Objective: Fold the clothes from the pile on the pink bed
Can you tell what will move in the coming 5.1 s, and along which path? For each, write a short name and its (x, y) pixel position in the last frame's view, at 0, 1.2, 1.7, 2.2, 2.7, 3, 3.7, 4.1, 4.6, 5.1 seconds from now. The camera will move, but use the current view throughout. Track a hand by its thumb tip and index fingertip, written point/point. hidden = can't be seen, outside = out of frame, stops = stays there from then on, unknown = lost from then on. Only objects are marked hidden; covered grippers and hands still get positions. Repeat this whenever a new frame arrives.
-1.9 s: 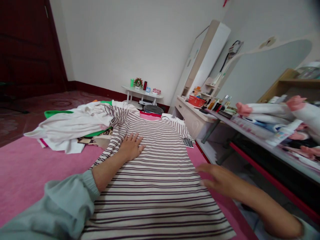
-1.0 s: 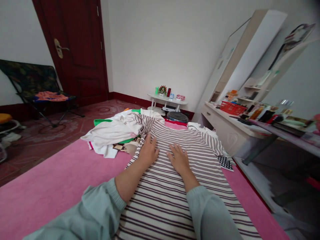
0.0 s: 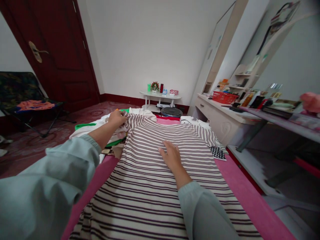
black and white striped t-shirt: (158, 162) (163, 173) (172, 176) (175, 169) (172, 166) (173, 162) (174, 160) (173, 161) (175, 172) (178, 176)
left hand: (126, 119)/(125, 117) (109, 224)/(110, 219) (131, 235)/(130, 230) (173, 200)/(175, 204) (161, 152)/(158, 143) (161, 152)/(159, 142) (162, 153)/(162, 144) (163, 153)/(160, 142) (161, 153)/(160, 142) (175, 190)/(170, 180)
right hand: (160, 148)/(162, 142) (161, 142)/(160, 140) (171, 133)/(170, 133) (173, 138)/(173, 139) (172, 139)/(172, 136) (169, 131)/(168, 133) (175, 132)/(174, 132) (162, 132)/(162, 128) (169, 149)/(167, 141) (179, 152)/(174, 151)

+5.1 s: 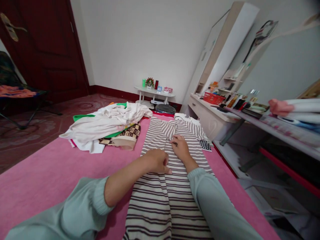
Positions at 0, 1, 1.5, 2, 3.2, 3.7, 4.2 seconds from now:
black and white striped t-shirt: (173, 163) (172, 165) (174, 171) (179, 187) (178, 165) (177, 158) (171, 157)
left hand: (171, 173)/(166, 166) (162, 153)/(162, 142) (139, 196)/(148, 173) outside (170, 151)/(166, 142) (170, 151)/(166, 141) (168, 150)/(165, 139)
right hand: (174, 144)/(170, 143) (169, 144)/(169, 138) (182, 201)/(167, 187) outside (203, 154)/(200, 152) unknown

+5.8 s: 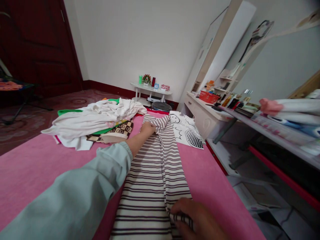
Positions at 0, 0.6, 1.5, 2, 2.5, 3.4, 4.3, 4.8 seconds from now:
black and white striped t-shirt: (155, 163) (154, 158) (155, 151) (155, 150) (157, 150) (157, 149) (154, 156) (150, 160)
left hand: (155, 130)/(155, 127) (149, 126)/(149, 125) (149, 127)/(150, 126) (148, 127)/(150, 125) (147, 128)/(149, 126) (146, 129)/(148, 127) (140, 139)/(148, 133) (123, 197)/(127, 204)

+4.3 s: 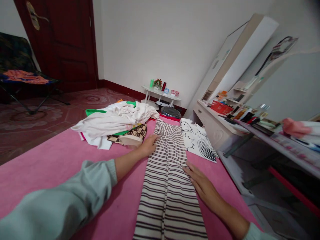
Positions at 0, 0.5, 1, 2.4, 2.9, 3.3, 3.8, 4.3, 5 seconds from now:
black and white striped t-shirt: (167, 165) (170, 170) (170, 178) (170, 154) (169, 153) (169, 153) (168, 154) (162, 152) (165, 149)
left hand: (154, 145)/(162, 140) (146, 205)/(149, 213) (158, 196)/(154, 194) (177, 158)/(175, 146) (177, 157)/(174, 144) (164, 153)/(163, 144) (159, 161)/(156, 159) (151, 153)/(149, 149) (152, 149)/(148, 151)
right hand: (191, 180)/(183, 168) (195, 230)/(184, 211) (202, 209)/(190, 213) (179, 142)/(180, 133) (175, 143)/(175, 137) (174, 164)/(177, 152) (159, 141)/(158, 135) (151, 129)/(155, 129) (167, 121)/(166, 118)

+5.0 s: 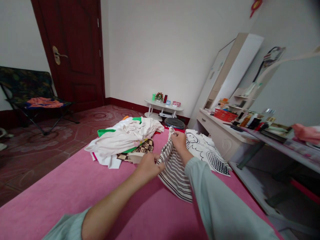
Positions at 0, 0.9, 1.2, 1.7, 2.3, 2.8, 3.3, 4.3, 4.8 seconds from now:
black and white striped t-shirt: (174, 165) (178, 176) (178, 176) (177, 175) (178, 175) (176, 175) (174, 173) (177, 176) (182, 177)
left hand: (162, 166)/(158, 169) (189, 202)/(189, 203) (168, 177)/(168, 165) (177, 174)/(175, 162) (176, 171)/(171, 158) (168, 159)/(168, 153) (161, 147)/(159, 142) (161, 176)/(160, 162) (171, 177)/(172, 173)
right hand: (173, 135)/(171, 132) (201, 164)/(199, 159) (190, 167)/(187, 156) (174, 169)/(173, 158) (173, 159)/(172, 150) (173, 156)/(173, 148) (164, 177)/(164, 163) (191, 169)/(192, 172) (193, 175)/(194, 177)

